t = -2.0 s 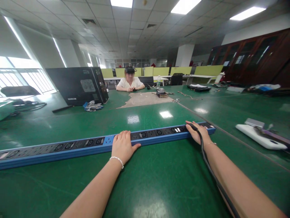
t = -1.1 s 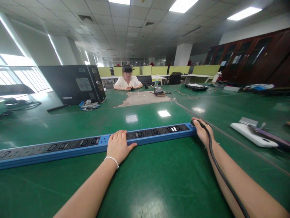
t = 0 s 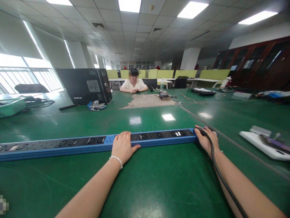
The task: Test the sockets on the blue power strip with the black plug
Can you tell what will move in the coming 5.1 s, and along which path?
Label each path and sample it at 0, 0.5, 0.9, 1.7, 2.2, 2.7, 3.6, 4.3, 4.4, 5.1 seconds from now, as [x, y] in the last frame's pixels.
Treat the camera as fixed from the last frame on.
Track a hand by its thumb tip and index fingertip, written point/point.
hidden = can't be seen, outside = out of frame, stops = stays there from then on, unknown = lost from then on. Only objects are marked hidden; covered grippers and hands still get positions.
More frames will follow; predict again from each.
black plug with cable: [200, 130] [199, 130] [198, 130] [195, 130] [192, 130] [193, 131] [171, 132] [169, 134] stops

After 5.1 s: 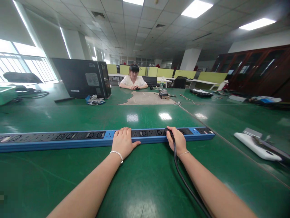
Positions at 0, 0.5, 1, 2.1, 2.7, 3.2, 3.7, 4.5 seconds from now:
black plug with cable: [169, 131] [154, 130] [138, 129] [136, 133] [137, 136] [138, 133] [116, 121] [108, 134]
left hand: [139, 142]/[132, 130] [139, 142]/[132, 130] [137, 139]/[132, 131] [133, 136]/[132, 130] [136, 138]/[139, 126] [138, 135]/[139, 130] [120, 123]/[119, 117] [111, 136]/[112, 130]
right hand: [168, 131]/[167, 128] [155, 128]/[154, 127] [137, 128]/[137, 127] [135, 130]/[136, 131] [142, 142]/[137, 130] [146, 141]/[142, 131] stops

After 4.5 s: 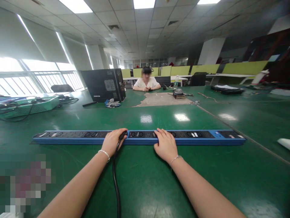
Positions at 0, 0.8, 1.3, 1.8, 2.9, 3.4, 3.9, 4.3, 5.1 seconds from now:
black plug with cable: [123, 134] [98, 125] [98, 131] [101, 134] [119, 129] [124, 133] [123, 134] [133, 130] [149, 132]
left hand: [126, 136]/[127, 131] [101, 126]/[100, 122] [101, 133]/[102, 127] [103, 136]/[104, 130] [122, 132]/[122, 126] [126, 135]/[128, 130] [125, 134]/[126, 129] [135, 132]/[136, 127] [150, 133]/[151, 129]

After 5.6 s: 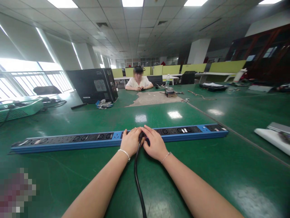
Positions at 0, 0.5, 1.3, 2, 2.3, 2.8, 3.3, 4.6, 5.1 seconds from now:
black plug with cable: [141, 134] [142, 135] [140, 133] [163, 118] [178, 127] [176, 127] [177, 127] [177, 130] [202, 124]
left hand: [143, 137]/[144, 129] [138, 136]/[140, 129] [138, 138]/[135, 131] stops
right hand: [146, 141]/[142, 129] [141, 137]/[139, 131] [138, 131]/[141, 128] [157, 116]/[158, 114] [173, 124]/[174, 125] [171, 125]/[171, 125] [171, 127]/[171, 127] [171, 129]/[172, 126] [201, 119]/[197, 119]

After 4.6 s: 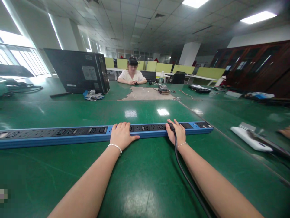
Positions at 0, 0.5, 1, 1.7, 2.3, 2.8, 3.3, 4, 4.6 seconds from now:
black plug with cable: [171, 126] [194, 121] [193, 124] [193, 124] [198, 121] [198, 124] [197, 124] [197, 119] [194, 123]
right hand: [166, 125]/[166, 121] [195, 117]/[190, 116] [188, 120]/[186, 119] [192, 121]/[189, 118] [196, 120]/[193, 119] [193, 122]/[191, 120] [193, 123]/[192, 120] [201, 117]/[197, 116] [190, 121]/[189, 121]

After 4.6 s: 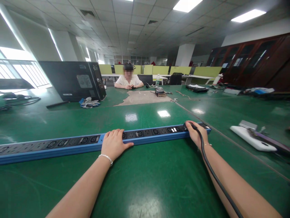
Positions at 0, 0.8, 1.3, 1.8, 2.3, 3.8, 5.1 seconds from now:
black plug with cable: [191, 125] [188, 127] [168, 127] [167, 128] [166, 129] [130, 131] [132, 135]
left hand: [132, 143]/[124, 131] [132, 143]/[124, 131] [132, 143]/[124, 131] [132, 143]/[124, 131] [132, 143]/[124, 131] [127, 138]/[125, 132] [133, 134]/[134, 129]
right hand: [186, 123]/[185, 123] [184, 126]/[183, 124] [167, 126]/[165, 123] [163, 126]/[162, 125] [162, 129]/[163, 125] [127, 130]/[130, 129] [136, 142]/[135, 131]

